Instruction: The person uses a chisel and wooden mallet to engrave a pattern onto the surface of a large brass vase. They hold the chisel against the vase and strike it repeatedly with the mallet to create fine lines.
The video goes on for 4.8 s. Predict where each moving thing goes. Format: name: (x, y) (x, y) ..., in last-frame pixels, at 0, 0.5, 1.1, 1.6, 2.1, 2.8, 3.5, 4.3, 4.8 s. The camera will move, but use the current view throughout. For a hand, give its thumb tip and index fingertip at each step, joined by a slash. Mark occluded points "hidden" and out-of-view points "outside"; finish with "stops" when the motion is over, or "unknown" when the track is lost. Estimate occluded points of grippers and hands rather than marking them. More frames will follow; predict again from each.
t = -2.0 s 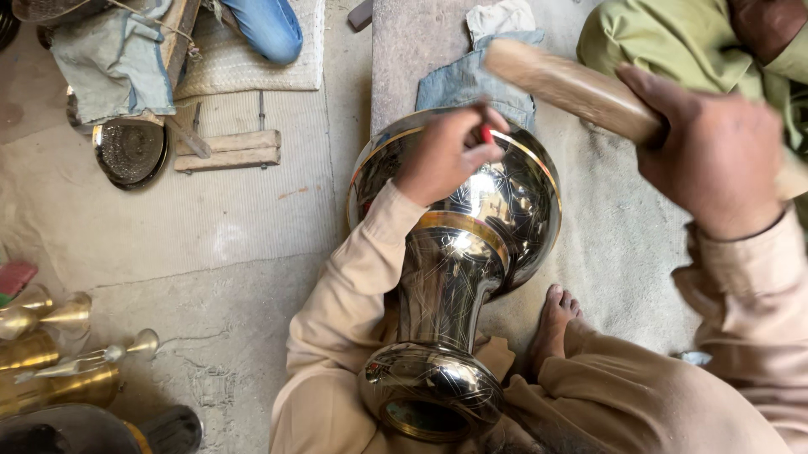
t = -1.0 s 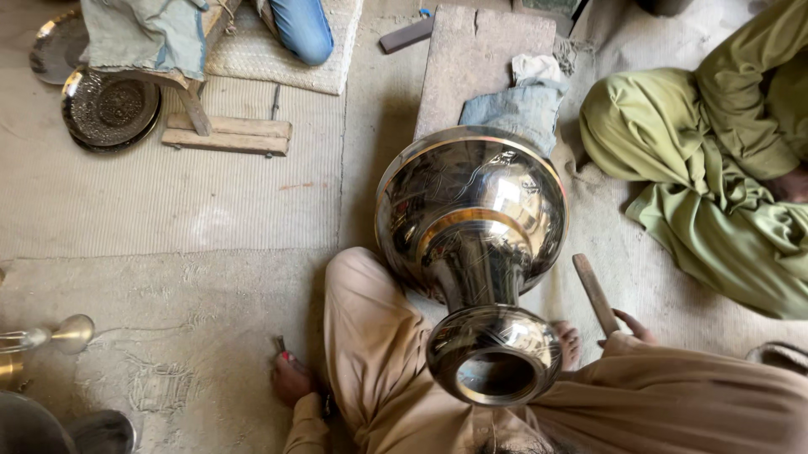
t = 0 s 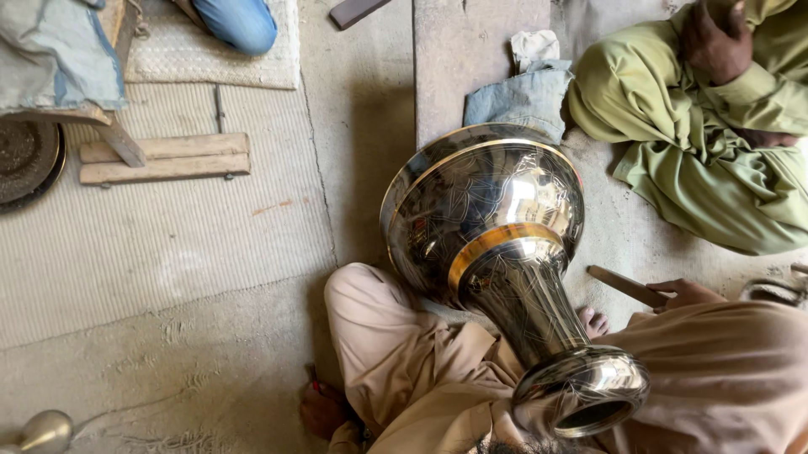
red-handled metal chisel: (314, 385) (339, 360) (336, 377) (333, 325) (537, 154) (534, 150) (545, 130) (598, 161) (590, 163)
wooden stick mallet: (634, 289) (646, 267) (624, 274) (681, 297) (612, 230) (686, 156) (705, 114) (639, 209) (656, 198)
left hand: (316, 375)/(309, 381) (337, 349)/(327, 353) (373, 376)/(360, 376) (340, 325)/(336, 311) (550, 166)/(541, 144) (549, 158)/(531, 143) (551, 151)/(550, 118) (589, 182)/(613, 168) (583, 183)/(601, 170)
right hand: (658, 240)/(679, 227) (676, 295)/(691, 289) (657, 335)/(672, 332) (663, 323)/(689, 309) (613, 272)/(625, 230) (688, 160)/(672, 124) (692, 120)/(689, 86) (622, 240)/(653, 209) (633, 232)/(667, 198)

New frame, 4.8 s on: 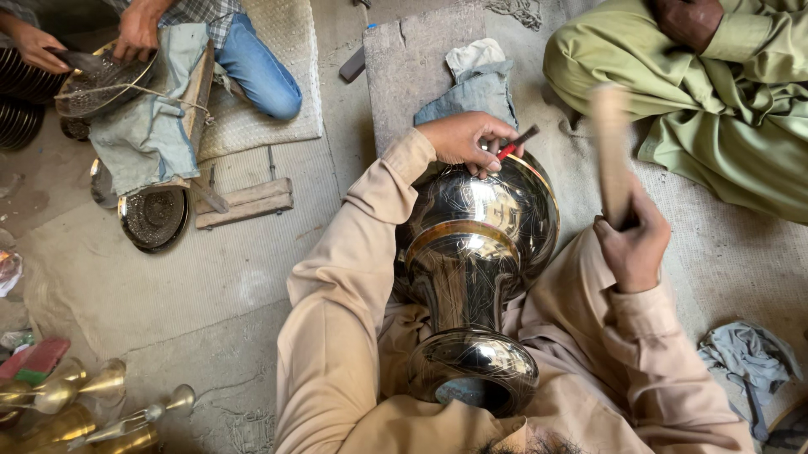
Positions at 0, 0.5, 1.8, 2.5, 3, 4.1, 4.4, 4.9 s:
red-handled metal chisel: (508, 150) (468, 134) (478, 128) (478, 131) (466, 135) (436, 143) (423, 161) (424, 160)
wooden stick mallet: (615, 174) (589, 102) (584, 101) (581, 80) (575, 109) (571, 132) (565, 151) (502, 92)
left hand: (501, 172)/(525, 155) (482, 150)/(479, 131) (485, 152)/(489, 115) (489, 154)/(494, 113) (477, 159)/(476, 124) (455, 153)/(441, 135) (443, 164)/(422, 154) (444, 163)/(426, 155)
right hand: (598, 216)/(626, 172) (591, 112)/(573, 77) (589, 124)/(573, 76) (596, 122)/(583, 71) (585, 144)/(579, 92) (596, 161)/(575, 116) (573, 155)/(539, 127) (491, 111)/(437, 80)

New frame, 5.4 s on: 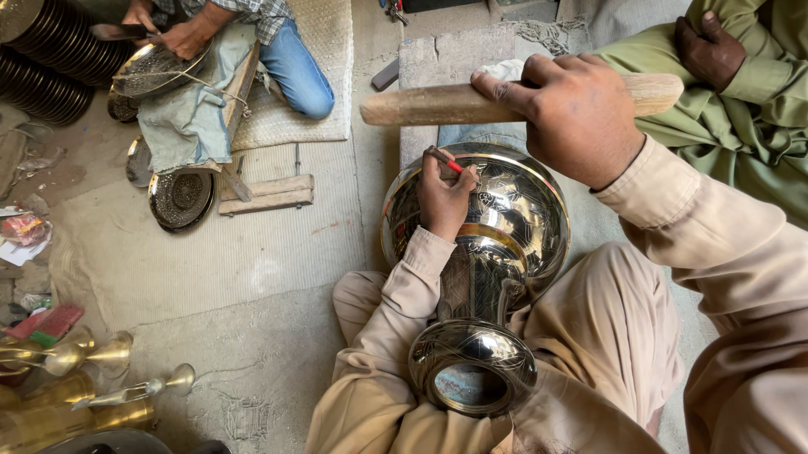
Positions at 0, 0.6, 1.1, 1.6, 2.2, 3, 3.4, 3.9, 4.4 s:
red-handled metal chisel: (453, 165) (452, 164) (453, 164) (463, 166) (464, 167) (463, 166) (457, 158) (474, 155) (497, 145)
wooden stick mallet: (524, 101) (533, 103) (535, 101) (585, 136) (549, 115) (569, 128) (594, 131) (595, 105) (613, 113)
left hand: (469, 168)/(453, 159) (473, 167)/(455, 159) (473, 166)/(455, 160) (483, 172)/(464, 162) (484, 170)/(466, 162) (484, 169)/(466, 162) (479, 161)/(459, 153) (492, 165)/(471, 149) (508, 164)/(505, 140)
right hand: (528, 113)/(475, 81) (518, 108)/(473, 80) (510, 108)/(472, 73) (570, 131)/(560, 128) (548, 128)/(501, 94) (529, 136)/(489, 96) (585, 136)/(546, 104) (597, 121)/(566, 88) (593, 118)/(585, 78)

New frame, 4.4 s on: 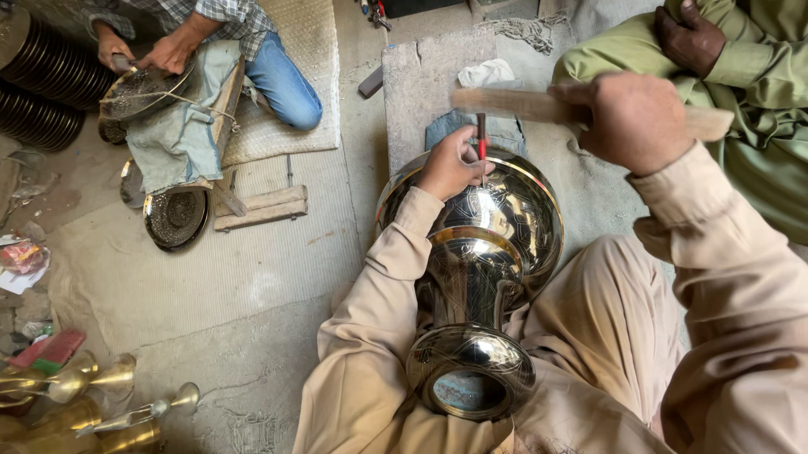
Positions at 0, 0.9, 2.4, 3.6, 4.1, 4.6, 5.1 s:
red-handled metal chisel: (482, 148) (497, 150) (453, 168) (451, 180) (444, 155) (456, 150) (470, 143)
wooden stick mallet: (591, 111) (600, 131) (557, 111) (537, 138) (580, 134) (561, 88) (567, 81)
left hand: (494, 166)/(490, 142) (505, 173)/(509, 150) (473, 176)/(458, 163) (474, 182)/(456, 177) (464, 159)/(446, 147) (470, 162)/(457, 141) (485, 161)/(484, 137)
right hand: (572, 117)/(561, 78) (602, 134)/(583, 104) (543, 113)/(496, 84) (514, 151)/(473, 115) (576, 131)/(536, 110) (552, 110)/(541, 71) (565, 96)/(551, 68)

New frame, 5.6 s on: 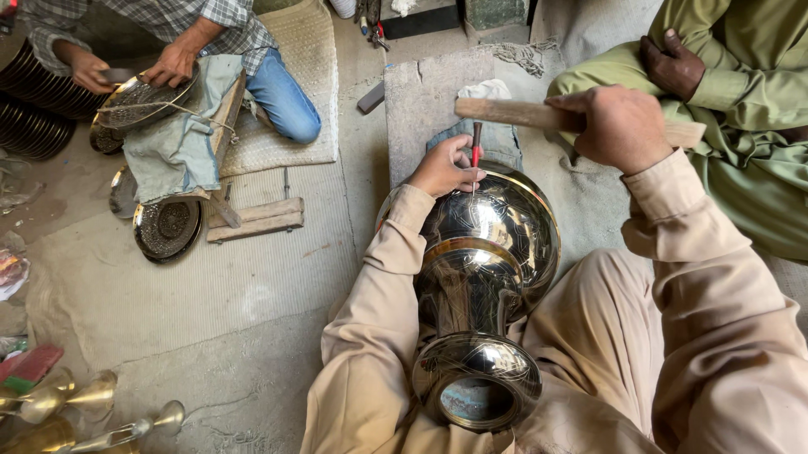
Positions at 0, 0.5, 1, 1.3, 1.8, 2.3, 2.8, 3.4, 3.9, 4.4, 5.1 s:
red-handled metal chisel: (476, 154) (477, 157) (452, 161) (453, 161) (445, 169) (449, 168) (448, 170) (489, 166) (504, 169) (514, 189) (514, 194)
wooden stick mallet: (576, 121) (570, 119) (567, 118) (539, 80) (494, 93) (518, 99) (516, 100) (563, 209) (598, 177) (606, 206) (578, 232)
left hand: (493, 171)/(492, 147) (494, 172)/(494, 152) (469, 169)/(453, 147) (472, 165)/(456, 149) (468, 167)/(446, 159) (470, 165)/(450, 155) (473, 168)/(452, 160) (491, 189)/(500, 155) (500, 194)/(516, 169) (502, 207)/(530, 197) (502, 211)/(518, 200)
right hand: (557, 129)/(552, 101) (550, 127)/(549, 96) (561, 126)/(537, 100) (542, 97)/(495, 72) (487, 103)/(452, 96) (489, 106)/(458, 95) (492, 104)/(454, 96) (560, 251)/(572, 203) (611, 220)/(613, 169) (588, 243)/(619, 205) (577, 266)/(594, 225)

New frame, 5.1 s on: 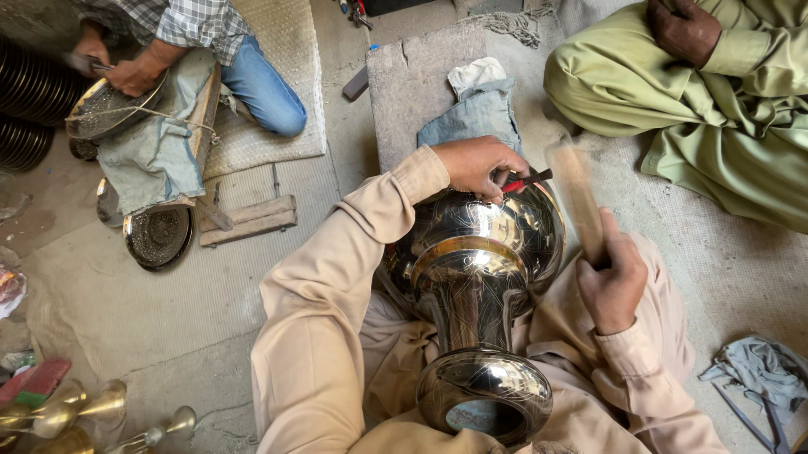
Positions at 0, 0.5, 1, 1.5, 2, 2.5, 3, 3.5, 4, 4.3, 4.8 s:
red-handled metal chisel: (515, 185) (515, 192) (511, 167) (507, 166) (491, 149) (484, 146) (485, 146) (492, 158) (512, 144) (519, 148) (506, 139)
wooden stick mallet: (586, 221) (585, 222) (591, 216) (591, 197) (599, 146) (566, 96) (570, 113) (569, 144) (584, 224) (614, 173) (607, 100)
left hand: (502, 204)/(520, 191) (500, 213)/(531, 192) (507, 192)/(532, 160) (501, 189)/(529, 166) (494, 177)/(503, 147) (493, 169)/(502, 140) (495, 170)/(498, 137) (500, 174)/(509, 148) (516, 172)/(535, 141) (519, 175)/(545, 149) (517, 167)/(529, 130)
right hand: (586, 257)/(604, 212) (577, 259)/(603, 215) (581, 264)/(608, 214) (597, 238)/(607, 190) (614, 171)/(600, 128) (588, 119)/(579, 76) (579, 144)/(564, 103) (596, 175)/(578, 124) (571, 261)/(581, 236) (585, 215)/(603, 189) (590, 163)/(593, 118)

